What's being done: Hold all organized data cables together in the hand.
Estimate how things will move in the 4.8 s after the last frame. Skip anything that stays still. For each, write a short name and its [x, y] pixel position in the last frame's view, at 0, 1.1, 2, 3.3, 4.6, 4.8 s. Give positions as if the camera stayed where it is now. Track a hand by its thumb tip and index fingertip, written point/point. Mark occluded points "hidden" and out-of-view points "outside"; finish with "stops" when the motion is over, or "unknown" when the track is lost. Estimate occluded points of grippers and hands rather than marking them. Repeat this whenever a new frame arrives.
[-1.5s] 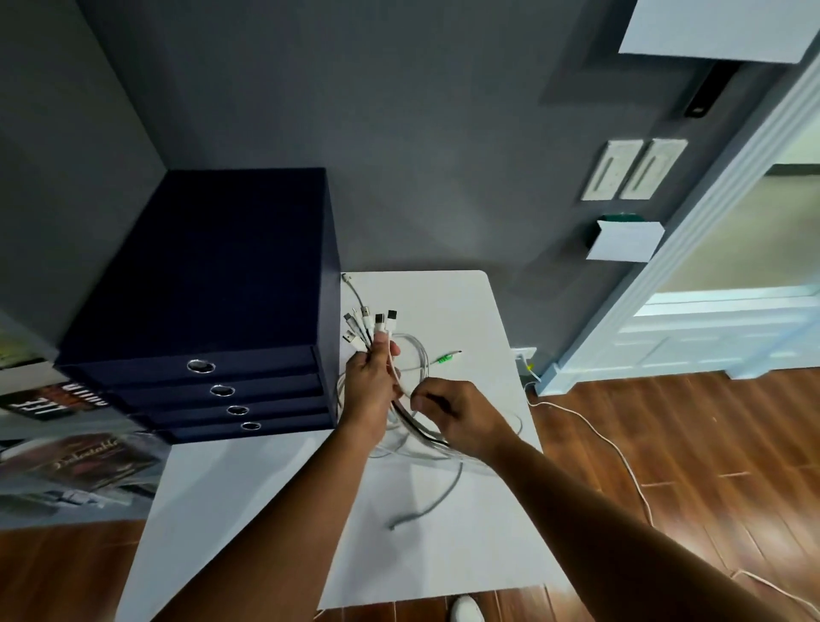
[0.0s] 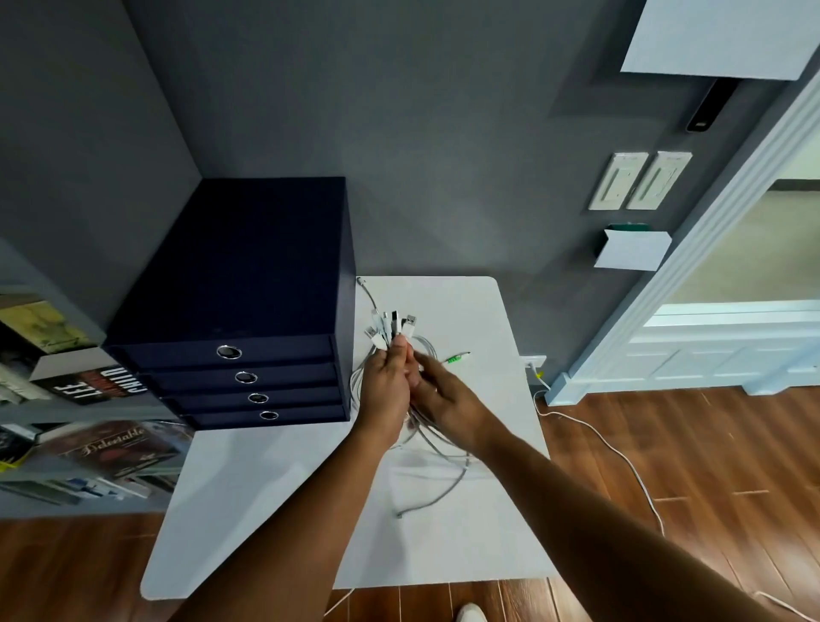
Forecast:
bundle of white and black data cables: [416, 417] [401, 390] [354, 466] [379, 476] [353, 487] [352, 476]
white cable with green plug: [427, 357] [408, 374] [408, 374] [408, 374] [405, 377] [407, 355]
left hand: [402, 333]/[419, 359] [275, 302]/[300, 333] [207, 451]/[204, 465] [355, 461]/[334, 483] [415, 473]/[398, 482] [414, 459]/[396, 472]
right hand: [408, 374]/[401, 355] [445, 401]/[474, 419] [365, 463]/[380, 469] [421, 477]/[423, 462] [376, 359]/[381, 377] [383, 298]/[375, 313]

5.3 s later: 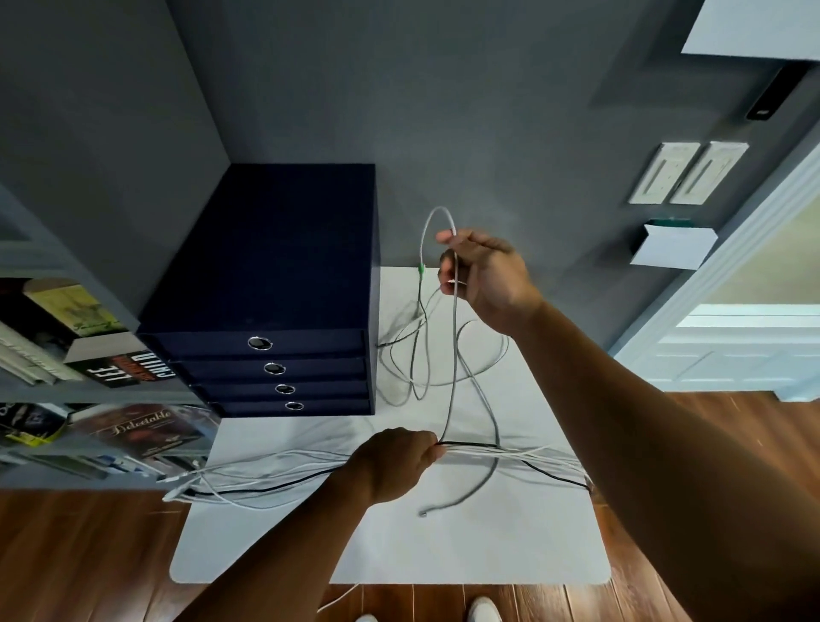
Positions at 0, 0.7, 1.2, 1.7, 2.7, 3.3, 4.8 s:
bundle of white and black data cables: [388, 459] [390, 465] [391, 449] [409, 431] [401, 447] [445, 445] [441, 465]
white cable with green plug: [455, 301] [525, 393] [500, 413] hidden hidden hidden hidden
left hand: [441, 444]/[424, 459] [430, 454]/[413, 471] [426, 435]/[417, 450] [405, 426]/[385, 441] [358, 456]/[343, 474] [505, 427]/[475, 460] [484, 454]/[439, 463]
right hand: [450, 242]/[439, 241] [591, 365]/[586, 382] [424, 416]/[427, 429] [432, 434]/[460, 441] [468, 444]/[491, 450] [485, 442]/[504, 437] [568, 437]/[561, 460]

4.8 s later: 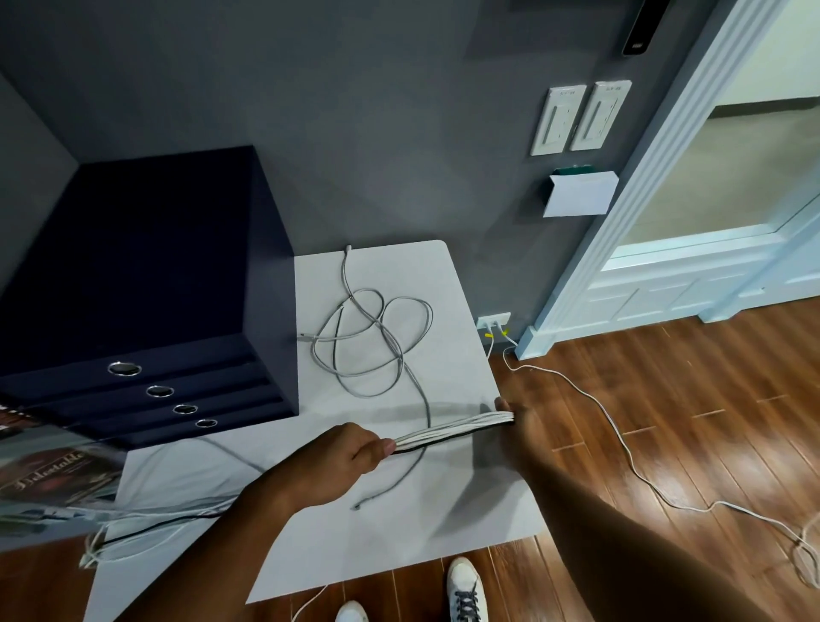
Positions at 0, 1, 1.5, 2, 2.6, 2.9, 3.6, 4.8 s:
bundle of white and black data cables: [365, 455] [363, 444] [339, 451] [308, 461] [292, 465] [282, 473] [287, 470] [287, 507]
light gray data cable: [355, 328] [355, 328] [355, 328] [355, 328] [355, 328] [355, 328] [355, 328] [376, 337]
left hand: [395, 439]/[351, 458] [373, 439]/[340, 465] [315, 450]/[286, 476] [301, 447]/[288, 463] [255, 447]/[274, 456] [198, 468]/[202, 473] [107, 483]/[105, 471] [176, 404]/[172, 455]
right hand: [496, 400]/[493, 423] [425, 436]/[440, 436] [425, 436]/[443, 433] [301, 462]/[325, 453] [296, 471]/[323, 465] [304, 473]/[327, 466] [372, 459]/[393, 455] [401, 373]/[405, 364]

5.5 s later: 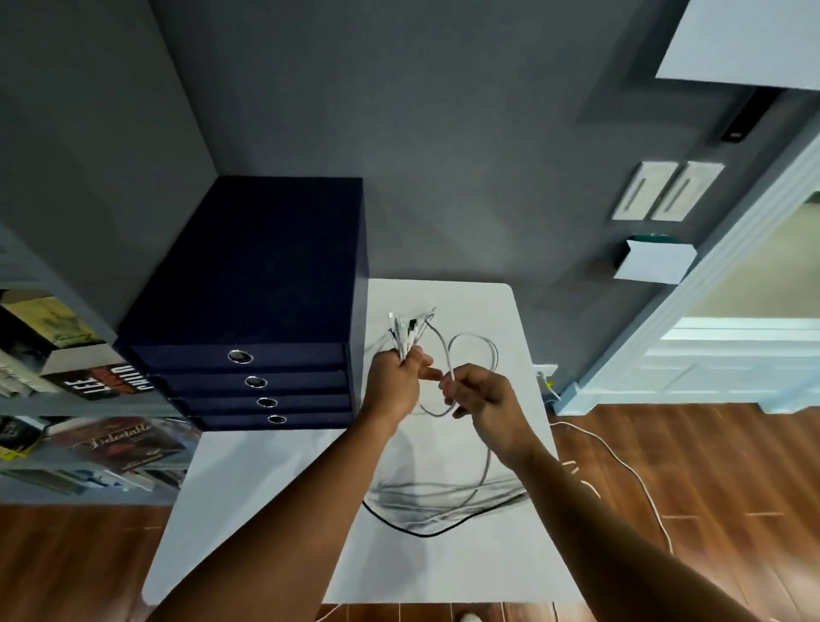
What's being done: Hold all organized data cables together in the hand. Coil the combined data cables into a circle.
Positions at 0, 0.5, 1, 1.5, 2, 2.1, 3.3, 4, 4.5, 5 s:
bundle of white and black data cables: [416, 507] [417, 503] [405, 508] [415, 502] [416, 503] [415, 504] [412, 379] [384, 345] [322, 421] [342, 472]
light gray data cable: [448, 378] [434, 430] [460, 396] [432, 443] [446, 463] [445, 464] [391, 388] [424, 378] [417, 380] [420, 391]
left hand: [417, 344]/[429, 365] [418, 337]/[432, 352] [408, 355]/[422, 379] [429, 337]/[433, 369] [444, 345]/[438, 381] [443, 346]/[431, 382] [371, 200]/[369, 242] [153, 178]/[187, 225] [34, 365]/[70, 383] [115, 452]/[126, 445]
right hand: [443, 382]/[443, 390] [447, 415]/[429, 412] [458, 321]/[438, 338] [413, 402]/[433, 438] [442, 346]/[445, 350] [440, 344]/[444, 344] [388, 403]/[415, 421] [448, 371]/[478, 393] [396, 431]/[412, 426] [379, 469]/[398, 471]

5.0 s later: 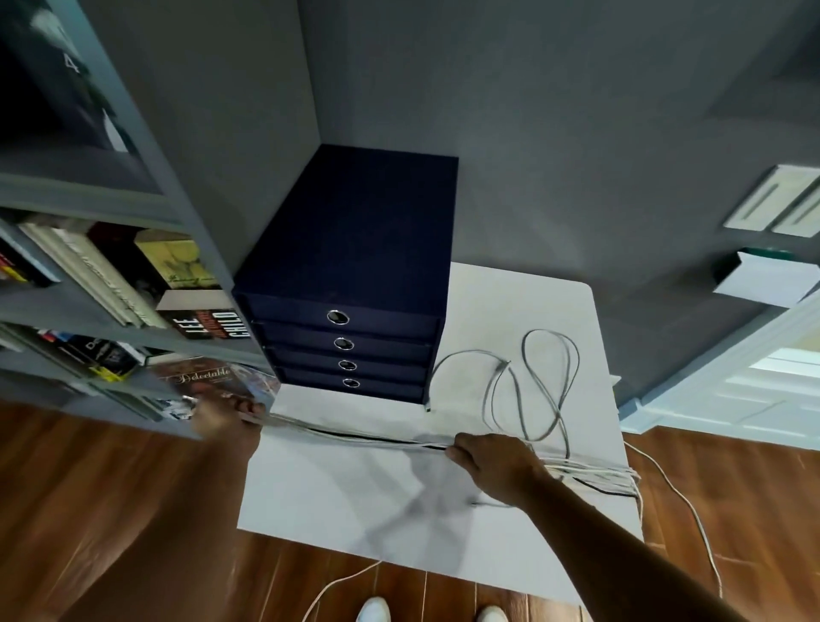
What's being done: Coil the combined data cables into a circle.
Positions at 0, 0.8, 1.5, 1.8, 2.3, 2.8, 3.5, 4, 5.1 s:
bundle of white and black data cables: [410, 444] [421, 452] [451, 446] [446, 448] [459, 451] [442, 456] [438, 456] [439, 451] [462, 443]
light gray data cable: [491, 378] [492, 384] [495, 382] [505, 383] [501, 384] [497, 400] [499, 402] [529, 347] [579, 449]
left hand: [212, 388]/[222, 384] [334, 393]/[320, 388] [448, 434]/[439, 452] [425, 433]/[411, 452] [501, 445]/[482, 455] [498, 452]/[476, 461] [498, 454]/[472, 463] [496, 446]/[469, 457] [458, 442]/[435, 452]
right hand: [448, 447]/[463, 453] [450, 452]/[460, 459] [476, 455]/[485, 448] [505, 457]/[501, 449] [521, 452]/[509, 446] [533, 429]/[543, 420] [483, 390]/[483, 396] [535, 307]/[535, 294] [476, 449]/[481, 441]

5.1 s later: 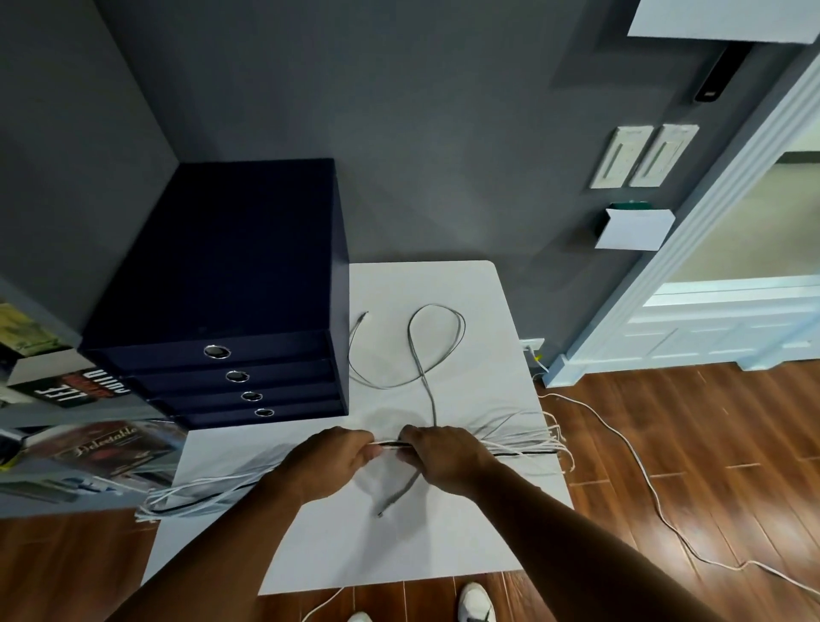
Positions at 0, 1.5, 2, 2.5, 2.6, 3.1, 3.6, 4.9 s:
bundle of white and black data cables: [384, 446] [425, 429] [417, 418] [409, 444] [409, 447] [409, 428] [419, 436] [382, 457]
left hand: [380, 447]/[358, 463] [467, 413]/[439, 435] [457, 405]/[417, 416] [479, 426]/[432, 437] [482, 427]/[435, 438] [472, 409]/[432, 426] [476, 419]/[445, 442] [426, 431]/[403, 454]
right hand: [398, 448]/[404, 438] [491, 426]/[508, 426] [542, 409]/[548, 418] [532, 400]/[533, 406] [530, 408]/[534, 412] [524, 428]/[541, 405] [473, 426]/[475, 410] [422, 441]/[440, 440]

